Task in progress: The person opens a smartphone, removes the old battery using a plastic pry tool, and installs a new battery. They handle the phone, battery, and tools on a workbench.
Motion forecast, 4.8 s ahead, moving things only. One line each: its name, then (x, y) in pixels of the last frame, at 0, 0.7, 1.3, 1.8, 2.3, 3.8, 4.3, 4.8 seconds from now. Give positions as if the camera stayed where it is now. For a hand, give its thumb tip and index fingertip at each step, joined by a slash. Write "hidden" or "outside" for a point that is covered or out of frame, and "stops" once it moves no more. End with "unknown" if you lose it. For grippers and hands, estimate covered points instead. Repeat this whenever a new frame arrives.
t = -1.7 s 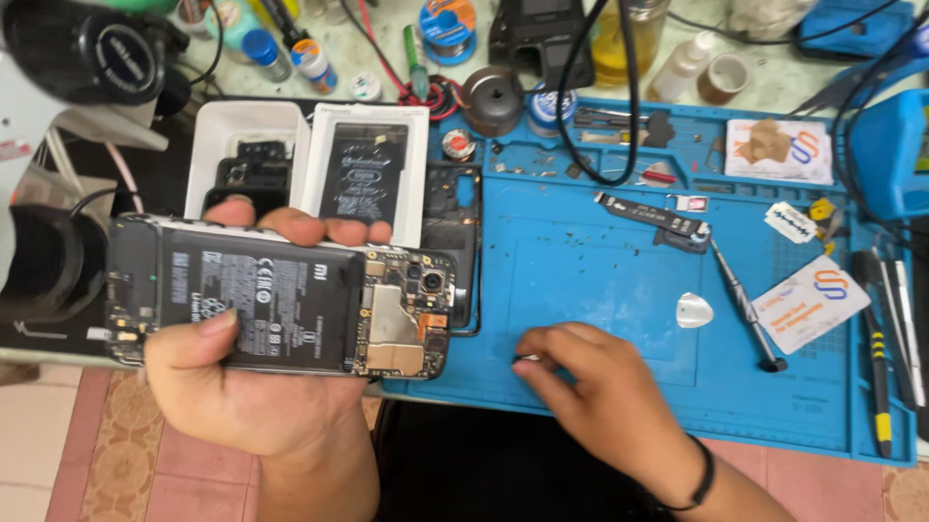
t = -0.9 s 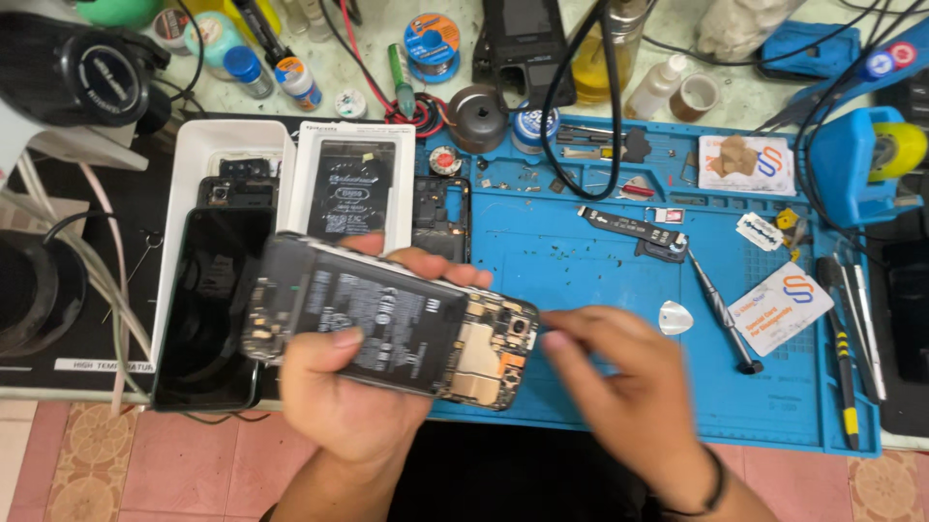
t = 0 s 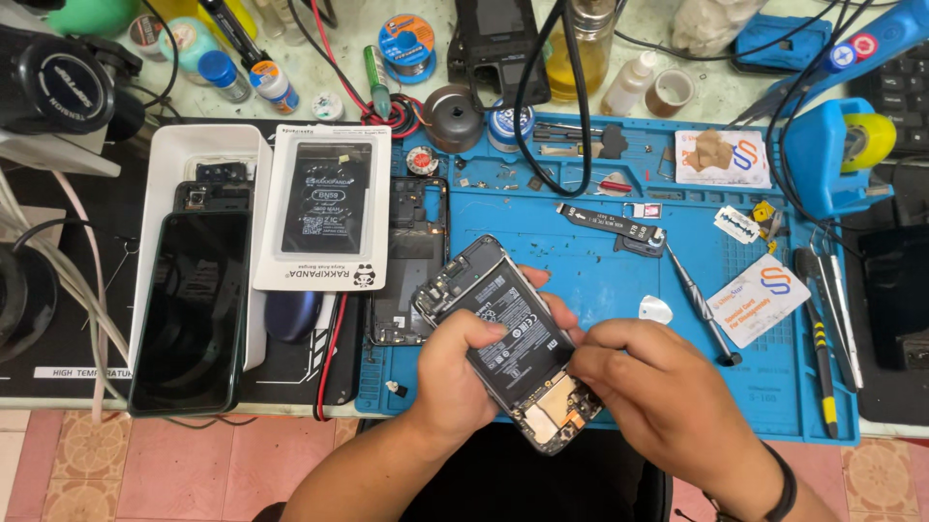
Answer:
opened smartphone body: (508, 344) (502, 350) (495, 337) (425, 322) (401, 315) (432, 323) (463, 342) (436, 337)
black Mi battery: (511, 341) (503, 342) (489, 331) (422, 321) (399, 312) (438, 327) (467, 342) (434, 337)
white adhesive pull strip: (572, 362) (582, 381) (612, 389) (626, 401) (646, 407) (591, 400) (568, 354) (599, 374)
left hand: (486, 320)/(539, 274) (478, 335)/(533, 285) (463, 322)/(514, 266) (380, 320)/(431, 245) (358, 314)/(406, 238) (407, 339)/(454, 253) (444, 354)/(485, 273) (399, 340)/(446, 258)
right hand: (585, 381)/(575, 360) (632, 403)/(618, 404) (800, 500)/(802, 500) (861, 507)/(867, 514) (757, 453)/(781, 450) (695, 506)/(663, 455) (575, 365)/(590, 348) (692, 415)/(717, 415)

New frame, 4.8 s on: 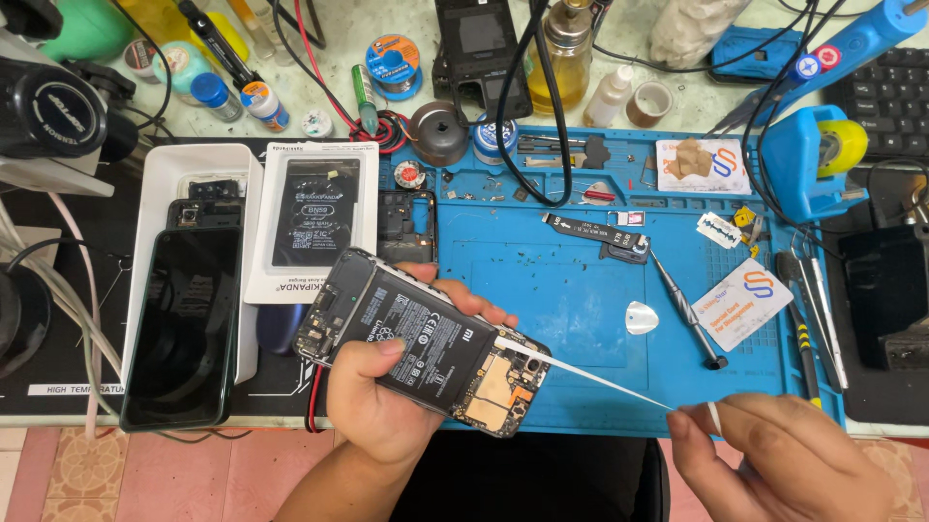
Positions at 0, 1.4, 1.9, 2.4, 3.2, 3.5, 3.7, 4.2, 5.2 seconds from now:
opened smartphone body: (424, 342) (423, 362) (386, 371) (445, 400) (359, 355) (293, 339) (294, 341) (353, 340) (577, 323)
black Mi battery: (422, 342) (418, 361) (383, 373) (448, 400) (357, 352) (295, 338) (294, 338) (346, 335) (564, 347)
white adhesive pull strip: (588, 376) hidden (687, 378) (641, 348) (550, 358) hidden hidden hidden (399, 388)
left hand: (387, 346)/(433, 264) (392, 364)/(441, 290) (344, 378)/(405, 297) (424, 399)/(484, 341) (310, 353)/(370, 282) (228, 347)/(285, 256) (225, 346)/(278, 249) (297, 339)/(337, 249) (551, 356)/(589, 331)
right hand: (680, 414)/(704, 414) (839, 437)/(849, 421) (743, 429)/(720, 378) (625, 370)/(658, 370) (553, 362)/(549, 344) (435, 395)/(418, 371) (394, 397)/(370, 373) (544, 338)/(531, 314) (658, 314)/(665, 267)

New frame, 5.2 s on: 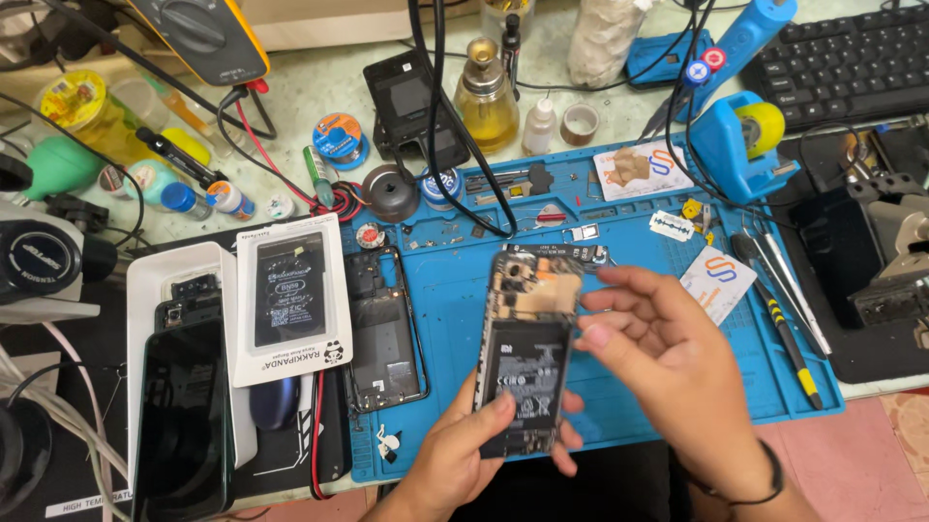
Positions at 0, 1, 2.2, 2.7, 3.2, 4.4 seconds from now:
opened smartphone body: (528, 352) (414, 337) (442, 366) (110, 434) (251, 397) (521, 398)
black Mi battery: (525, 377) (633, 363) (553, 373) (553, 373) (539, 356) (741, 287)
left hand: (504, 392)/(546, 357) (400, 372)/(473, 340) (414, 397)/(505, 379) (130, 506)/(273, 407) (264, 452)/(319, 379) (507, 417)/(521, 382)
right hand: (597, 329)/(599, 281) (647, 334)/(667, 291) (538, 429)/(536, 413) (404, 448)/(424, 440) (454, 403)/(475, 359) (734, 280)/(770, 262)

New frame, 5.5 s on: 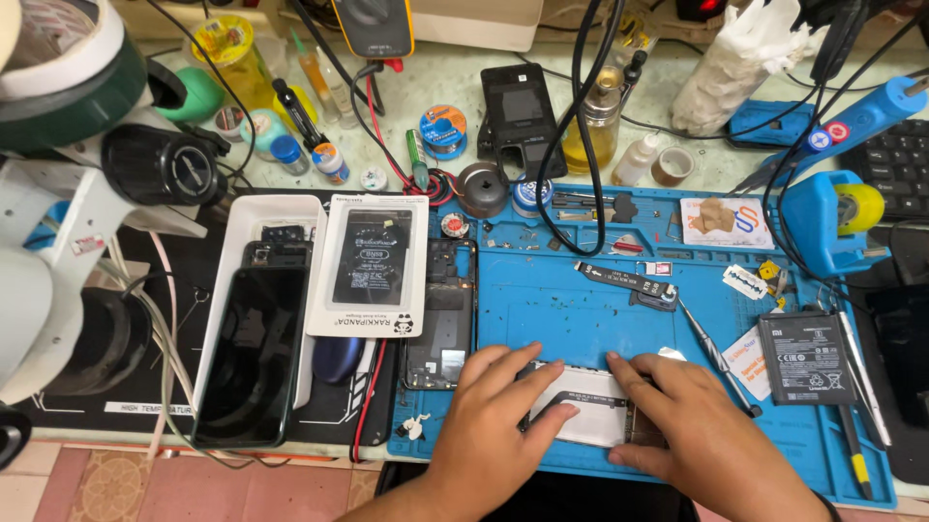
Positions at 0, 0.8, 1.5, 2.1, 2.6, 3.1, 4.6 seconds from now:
opened smartphone body: (588, 406) (640, 423) stops
white Rakkipanda battery package: (369, 265) (387, 249) (690, 399) (657, 311) (664, 326) (671, 333) (672, 351)
black Rakkipanda BN59 battery: (372, 257) (388, 241) (665, 401) (641, 337) (638, 344) (642, 353) (648, 370)
left hand: (568, 415)/(556, 370) (443, 415)/(420, 399) (611, 404)/(594, 318) (601, 338)/(603, 302) (629, 373)/(583, 272) (629, 380)/(586, 294) (621, 338)/(604, 289)
right hand: (615, 461)/(609, 365) (428, 283)/(433, 259) (634, 309)/(621, 305) (672, 347)/(658, 305) (634, 416)/(644, 343) (628, 437)/(639, 348) (622, 428)/(637, 358)

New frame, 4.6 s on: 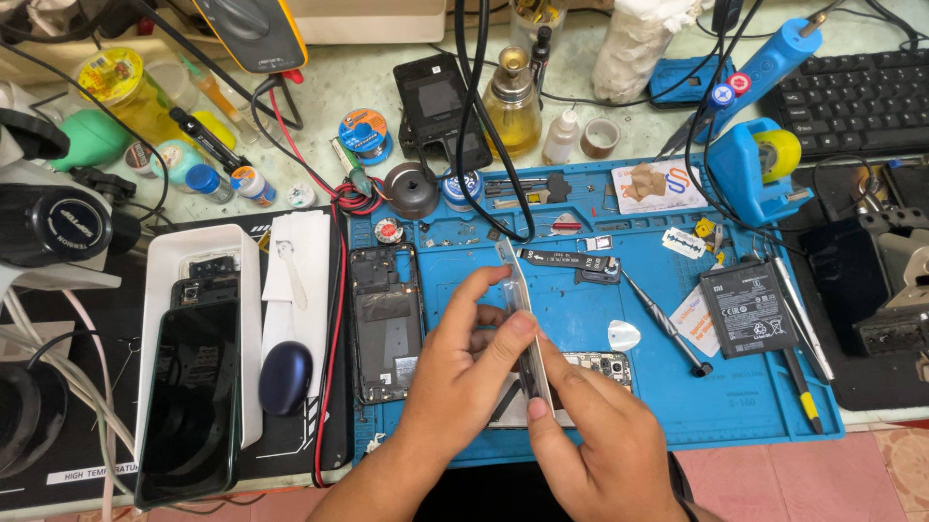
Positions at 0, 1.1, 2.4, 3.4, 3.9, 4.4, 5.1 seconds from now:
white Rakkipanda battery package: (525, 334) (539, 327) (532, 347) (530, 334) (526, 364) (518, 368) (411, 357)
black Rakkipanda BN59 battery: (524, 352) (531, 349) (523, 370) (533, 358) (524, 387) (653, 391) (564, 500)
left hand: (524, 320)/(509, 274) (558, 438)/(525, 295) (535, 346)/(513, 277) (452, 383)/(467, 317) (416, 411)/(464, 341) (390, 429)/(430, 340) (386, 364)/(348, 304)
right hand: (538, 409)/(542, 338) (564, 397)/(552, 328) (555, 420)/(553, 355) (579, 374)/(574, 313) (524, 438)/(491, 322) (659, 366)/(635, 341) (595, 473)/(556, 467)

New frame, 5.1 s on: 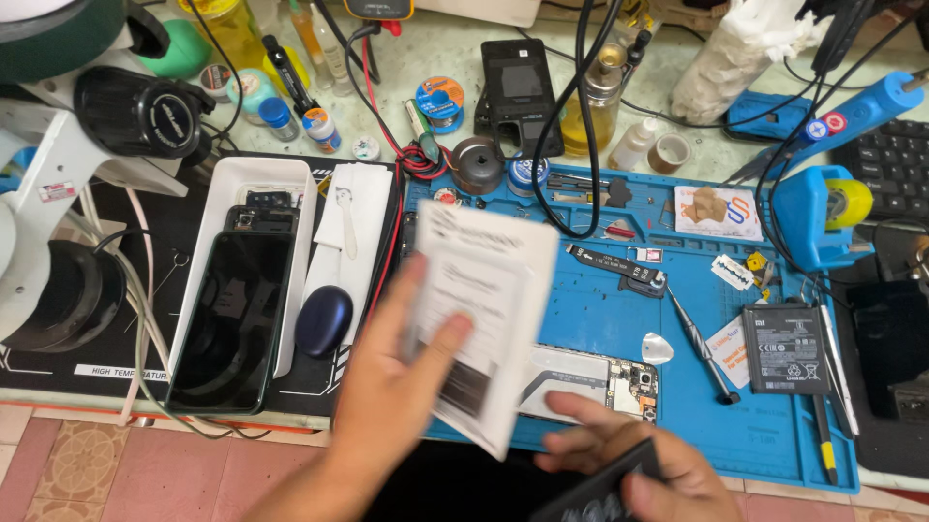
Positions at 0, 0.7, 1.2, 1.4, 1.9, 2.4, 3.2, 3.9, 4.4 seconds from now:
white Rakkipanda battery package: (476, 322) (383, 196) (376, 204) stops
black Rakkipanda BN59 battery: (602, 490) (651, 383) (635, 359) (614, 366) (618, 336) (611, 351) (602, 371) (603, 373) (601, 380)
left hand: (462, 321)/(425, 258) (387, 197)/(346, 149) (563, 349)/(525, 278) (633, 349)/(636, 346) (634, 346)/(639, 314) (628, 383)/(651, 313) (628, 406)/(631, 308) (631, 401)/(653, 336) (636, 390)/(645, 376)
right hand: (641, 470)/(597, 458) (686, 386)/(669, 350) (652, 376)/(663, 341) (630, 388)/(637, 353) (660, 351)/(681, 320) (647, 351)/(670, 329) (647, 369)/(683, 334) (644, 371)/(679, 338) (656, 392)/(681, 374)

